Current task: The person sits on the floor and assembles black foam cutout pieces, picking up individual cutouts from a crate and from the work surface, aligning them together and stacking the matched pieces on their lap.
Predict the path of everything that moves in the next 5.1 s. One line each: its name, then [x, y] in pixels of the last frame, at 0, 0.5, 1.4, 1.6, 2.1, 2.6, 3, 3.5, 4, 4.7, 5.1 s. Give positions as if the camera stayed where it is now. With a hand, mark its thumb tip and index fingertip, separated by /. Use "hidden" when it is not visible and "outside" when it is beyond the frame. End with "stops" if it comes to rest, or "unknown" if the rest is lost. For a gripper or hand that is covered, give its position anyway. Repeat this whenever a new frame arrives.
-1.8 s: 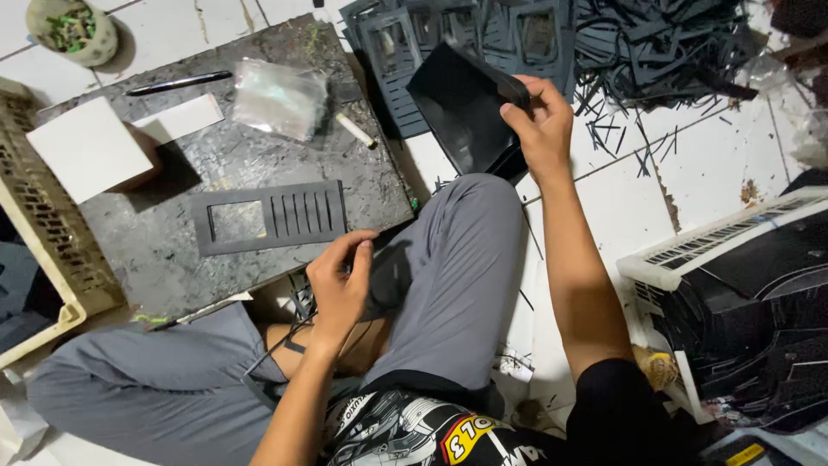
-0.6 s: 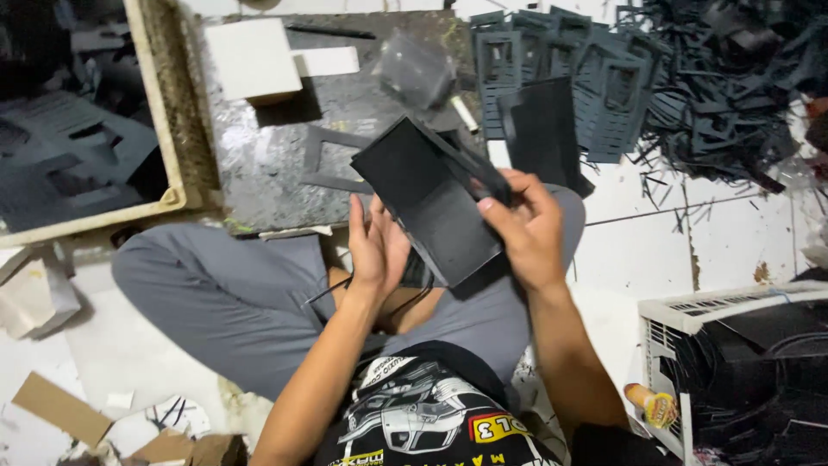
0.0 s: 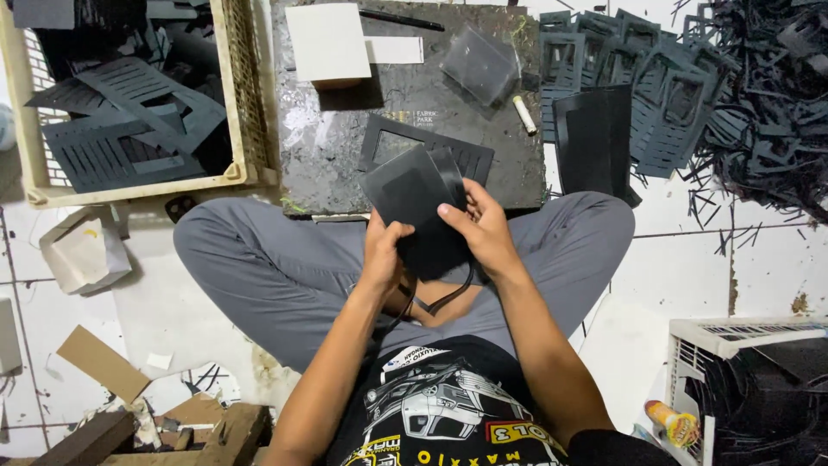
stack of black foam sheets: [417, 210] [415, 212] [413, 229] [417, 233] [426, 247] [419, 241] [410, 248] [395, 226] [312, 263] [383, 258] [435, 259]
bunch of small black foam rectangles: hidden hidden hidden hidden hidden hidden [435, 216] [493, 188] [362, 168] [330, 133] [330, 133]
left hand: [413, 230]/[401, 200] [395, 214]/[381, 190] [397, 229]/[387, 201] [413, 223]/[392, 191] [396, 204]/[406, 222] [401, 209]/[407, 217] [398, 211]/[412, 213] [356, 204]/[371, 206] [254, 249]/[269, 249] [341, 228]/[356, 227] [408, 233]/[410, 216]
right hand: [438, 211]/[446, 181] [462, 198]/[460, 194] [447, 215]/[433, 206] [435, 225]/[425, 219] [438, 232]/[433, 236] [430, 220]/[433, 207] [420, 234]/[425, 214] [499, 195]/[494, 184] [361, 173]/[343, 153] [425, 224]/[415, 199] [459, 271]/[433, 244]

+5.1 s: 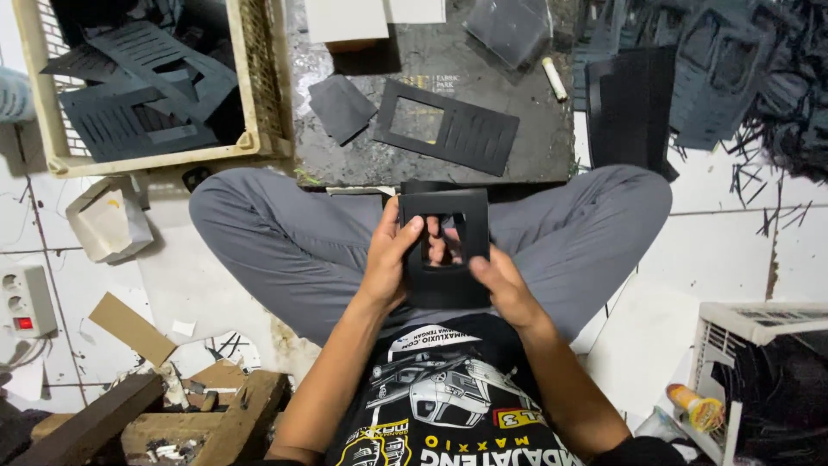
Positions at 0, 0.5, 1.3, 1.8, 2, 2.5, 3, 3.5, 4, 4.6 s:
stack of black foam sheets: [444, 246] [408, 225] [252, 249] [253, 258] [270, 258] [263, 239] stops
black foam cutout with window and slots: hidden hidden hidden [271, 231] [274, 247] [412, 276] [444, 286] [435, 291] [451, 287] [446, 288]
left hand: [416, 218]/[419, 201] [368, 217]/[352, 196] [207, 253]/[170, 255] [185, 254]/[146, 250] [219, 249]/[182, 224] [404, 242]/[409, 238] [451, 246]/[450, 240] [436, 257]/[438, 261] [422, 221]/[448, 228] [440, 233]/[457, 236]
right hand: [468, 260]/[442, 231] [461, 269]/[459, 244] [299, 257]/[290, 231] [307, 266]/[313, 270] [335, 290]/[336, 299] [431, 242]/[431, 245] [457, 236]/[454, 227] [462, 245]/[456, 254] [492, 218]/[459, 212] [445, 248]/[443, 247]

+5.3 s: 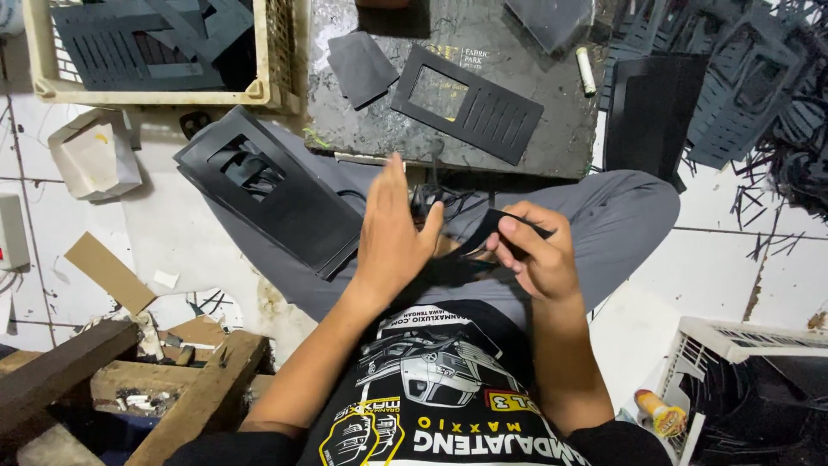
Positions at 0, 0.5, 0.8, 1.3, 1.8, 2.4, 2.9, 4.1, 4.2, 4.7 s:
black foam cutout with window and slots: [476, 249] [429, 189] [411, 189] [425, 189] [421, 190] [358, 145] [388, 138] [443, 159] [445, 168] [424, 159]
thin black foam trim strip: hidden hidden hidden hidden [463, 252] [434, 223] [443, 220] [522, 247] stops
left hand: [439, 209]/[399, 154] [430, 190]/[425, 208] [399, 170]/[412, 180] [442, 223]/[435, 202] [434, 202]/[420, 199] [387, 165]/[392, 206] [409, 170]/[415, 173] [428, 186]/[442, 199] [423, 188]/[432, 213] [394, 161]/[416, 174]
right hand: [508, 221]/[505, 230] [473, 223]/[457, 206] [470, 239]/[458, 222] [469, 223]/[463, 212] [489, 213]/[451, 190] [433, 235]/[423, 215] [426, 214]/[429, 230] [445, 188]/[453, 163] [446, 191]/[452, 170] [506, 177]/[500, 178]

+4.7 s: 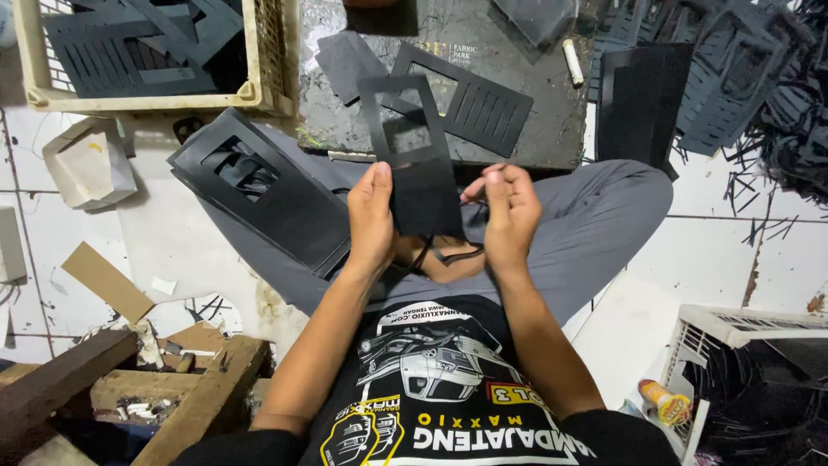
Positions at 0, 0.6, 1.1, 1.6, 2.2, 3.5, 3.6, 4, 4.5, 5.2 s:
black foam cutout with window and slots: [414, 158] [430, 180] [431, 186] [426, 172] [420, 165] [408, 154] stops
left hand: [384, 161]/[406, 173] [435, 193]/[429, 192] [446, 198]/[439, 189] [441, 194]/[433, 200] [443, 188]/[441, 195] [418, 153]/[426, 159] [419, 152]/[425, 158] [431, 168]/[425, 173] [433, 177]/[423, 184] [426, 162]/[427, 168]
right hand: [496, 173]/[490, 174] [436, 197]/[447, 210] [446, 197]/[454, 214] [448, 199]/[452, 203] [457, 195]/[456, 195] [443, 171]/[440, 174] [439, 172]/[438, 175] [429, 177]/[437, 182] [433, 176]/[440, 197] [445, 174]/[447, 183]

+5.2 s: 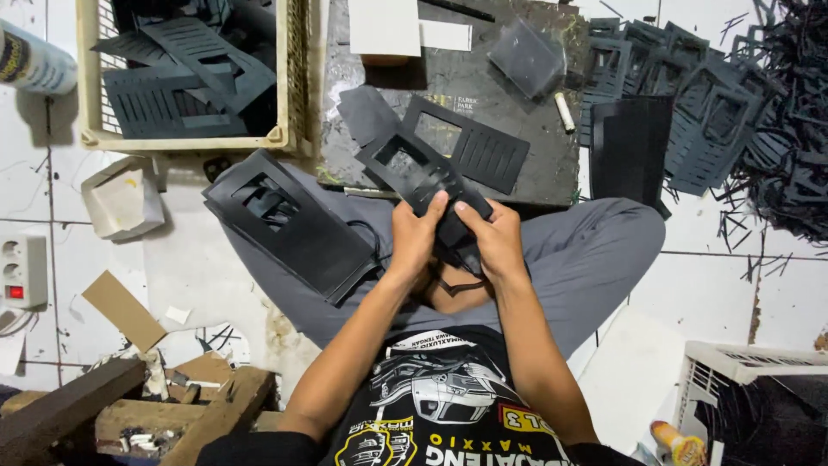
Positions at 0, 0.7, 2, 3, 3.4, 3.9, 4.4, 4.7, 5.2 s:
black foam cutout with window and slots: [426, 184] [422, 184] [415, 182] [417, 188] [460, 185] [454, 190] [452, 198] [457, 201] [432, 188]
left hand: [441, 194]/[441, 200] [448, 207]/[446, 211] [444, 210]/[436, 211] [449, 217]/[445, 215] [411, 203]/[416, 201] [435, 212]/[446, 220] [429, 212]/[438, 224] [438, 213]/[443, 226] [419, 206]/[426, 207]
right hand: [458, 204]/[460, 213] [462, 216]/[458, 218] [449, 217]/[451, 208] [457, 227]/[460, 191] [491, 219]/[474, 210] [457, 220]/[459, 201] [450, 226]/[453, 220] [451, 223]/[454, 223] [485, 222]/[483, 209]

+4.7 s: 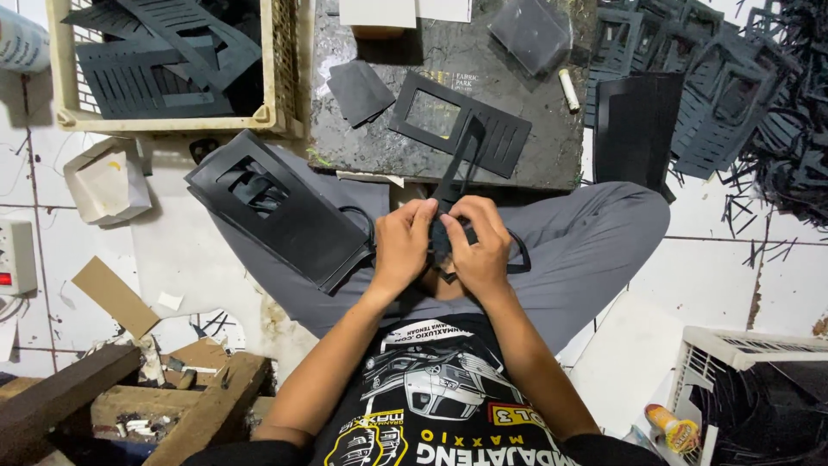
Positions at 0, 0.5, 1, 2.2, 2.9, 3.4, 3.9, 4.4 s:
black foam cutout with window and slots: [453, 189] [427, 175] [418, 173] [412, 194] [465, 157] [461, 126] stops
left hand: [432, 203]/[438, 216] [413, 195]/[420, 196] [428, 203]/[425, 190] [353, 186]/[394, 156] [402, 151]/[399, 147] [374, 145]/[371, 127] [238, 202]/[191, 178] [216, 201]/[173, 174]
right hand: [445, 213]/[449, 214] [481, 212]/[479, 199] [430, 219]/[443, 203] [482, 223]/[468, 213] [520, 182]/[534, 165] [543, 159]/[547, 146] [341, 238]/[338, 217] [325, 234]/[321, 226]

